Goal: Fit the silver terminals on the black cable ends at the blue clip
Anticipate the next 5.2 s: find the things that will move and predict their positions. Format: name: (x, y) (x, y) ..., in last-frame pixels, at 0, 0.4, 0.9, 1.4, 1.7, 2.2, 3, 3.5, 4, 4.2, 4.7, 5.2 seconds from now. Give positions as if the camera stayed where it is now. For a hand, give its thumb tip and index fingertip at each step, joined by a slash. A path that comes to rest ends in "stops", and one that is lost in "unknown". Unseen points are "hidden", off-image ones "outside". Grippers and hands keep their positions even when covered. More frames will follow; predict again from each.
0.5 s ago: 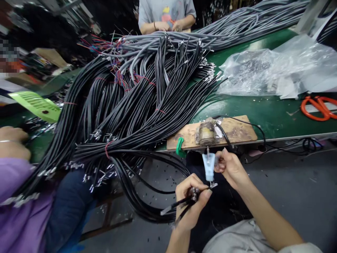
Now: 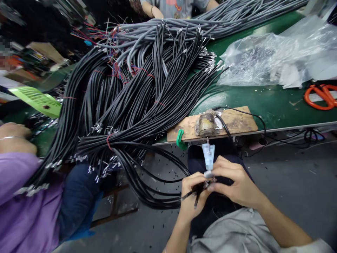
bunch of black cables: (197, 189) (197, 192) (198, 193) (193, 198) (193, 196) (192, 191) (192, 182) (192, 190) (197, 191) (195, 195) stops
left hand: (215, 184)/(215, 186) (211, 184)/(209, 190) (214, 186)/(211, 184) (208, 185)/(212, 198) (208, 181)/(210, 192) (209, 184)/(211, 191) (210, 177)/(210, 177) (210, 186)/(212, 185) (215, 185)/(217, 188) (211, 184)/(210, 186) (207, 184)/(210, 193) (209, 184)/(209, 193)
right hand: (208, 186)/(209, 183) (207, 176)/(212, 182) (213, 174)/(216, 180) (213, 183)/(210, 180) (213, 179)/(211, 179) (213, 180)/(212, 184) (212, 145)/(203, 154) (222, 151)/(214, 158) (206, 184)/(207, 182) (209, 176)/(211, 184) (214, 172)/(207, 180) (212, 175)/(213, 180)

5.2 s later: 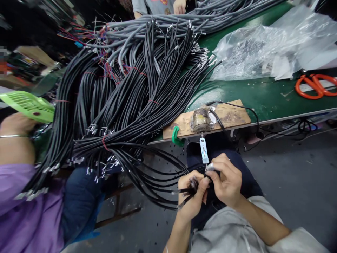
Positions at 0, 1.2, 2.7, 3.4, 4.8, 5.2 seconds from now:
bunch of black cables: (192, 188) (190, 189) (186, 178) (190, 187) (189, 184) (185, 178)
left hand: (206, 177)/(206, 186) (205, 174)/(208, 184) (207, 168)/(207, 172) (210, 180)/(206, 183) (209, 178)/(208, 180) (205, 171)/(204, 173)
right hand: (208, 168)/(209, 173) (211, 168)/(211, 157) (207, 137)/(197, 147) (201, 176)/(201, 177) (206, 169)/(212, 173) (202, 141)/(198, 153)

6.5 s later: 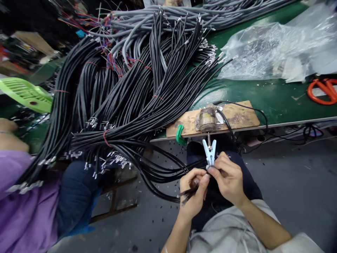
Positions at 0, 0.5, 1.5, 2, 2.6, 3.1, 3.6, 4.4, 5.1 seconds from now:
bunch of black cables: (192, 188) (190, 190) (195, 186) (198, 187) (194, 185) (190, 181) (190, 186) (190, 191) (191, 190)
left hand: (208, 174)/(208, 180) (207, 178)/(208, 195) (215, 177)/(212, 179) (215, 178)/(216, 183) (217, 183)/(216, 184) (210, 176)/(208, 175) (211, 178)/(214, 181) (208, 181)/(208, 183) (209, 180)/(211, 194)
right hand: (210, 166)/(211, 175) (212, 176)/(210, 176) (221, 173)/(221, 167) (217, 181)/(210, 164) (215, 176)/(219, 187) (211, 141)/(201, 149) (219, 150)/(215, 155) (211, 173)/(209, 173) (211, 178)/(209, 177)

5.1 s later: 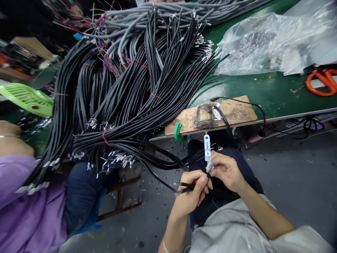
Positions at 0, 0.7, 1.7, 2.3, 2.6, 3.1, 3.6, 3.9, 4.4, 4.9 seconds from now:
bunch of black cables: (191, 186) (189, 184) (193, 180) (194, 184) (199, 185) (198, 179) (210, 182) (205, 181) (201, 184) (196, 184)
left hand: (208, 176)/(211, 190) (212, 179)/(208, 180) (212, 177)/(212, 177) (208, 175)/(210, 176) (213, 174)/(214, 174) (213, 168)/(211, 172) (218, 168)/(219, 170) (215, 168)/(217, 171) (217, 174)/(210, 181) (211, 169)/(205, 178)
right hand: (209, 174)/(208, 173) (211, 145)/(211, 153) (225, 144)/(216, 148) (212, 169)/(213, 169) (216, 163)/(219, 173) (220, 161)/(217, 158) (223, 159)/(223, 171) (220, 159)/(218, 169) (214, 162)/(217, 166) (223, 160)/(221, 161)

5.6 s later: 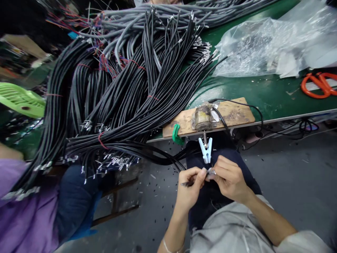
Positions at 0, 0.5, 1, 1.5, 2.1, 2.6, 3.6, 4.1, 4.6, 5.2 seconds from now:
bunch of black cables: (190, 183) (192, 185) (191, 189) (190, 187) (194, 186) (198, 187) (195, 185) (195, 186) (188, 181) (189, 183)
left hand: (207, 169)/(208, 183) (213, 178)/(208, 185) (207, 174)/(208, 185) (206, 175)/(206, 186) (205, 171)/(206, 181) (209, 171)/(208, 181) (207, 168)/(210, 177) (214, 185)/(212, 186) (205, 175)/(202, 178) (203, 173)/(206, 176)
right hand: (210, 172)/(210, 182) (224, 164)/(222, 162) (219, 175)/(214, 172) (217, 169)/(213, 167) (216, 167)/(214, 161) (215, 167)/(213, 159) (214, 162)/(209, 155) (213, 176)/(217, 190) (206, 139)/(198, 152) (219, 142)/(209, 152)

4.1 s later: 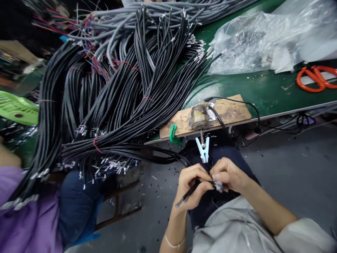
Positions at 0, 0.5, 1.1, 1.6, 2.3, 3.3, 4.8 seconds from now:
bunch of black cables: (194, 186) (187, 182) (188, 184) (189, 188) (189, 186) (191, 180) (200, 193)
left hand: (213, 184)/(211, 185) (204, 174)/(201, 177) (201, 173)/(205, 175) (200, 176)/(200, 170) (199, 169)/(200, 173) (207, 170)/(207, 168) (214, 183)/(210, 190)
right hand: (211, 175)/(216, 189) (203, 139)/(195, 152) (216, 141)/(207, 151) (208, 172)/(208, 173) (200, 136)/(197, 149) (218, 157)/(218, 157) (210, 168)/(212, 175)

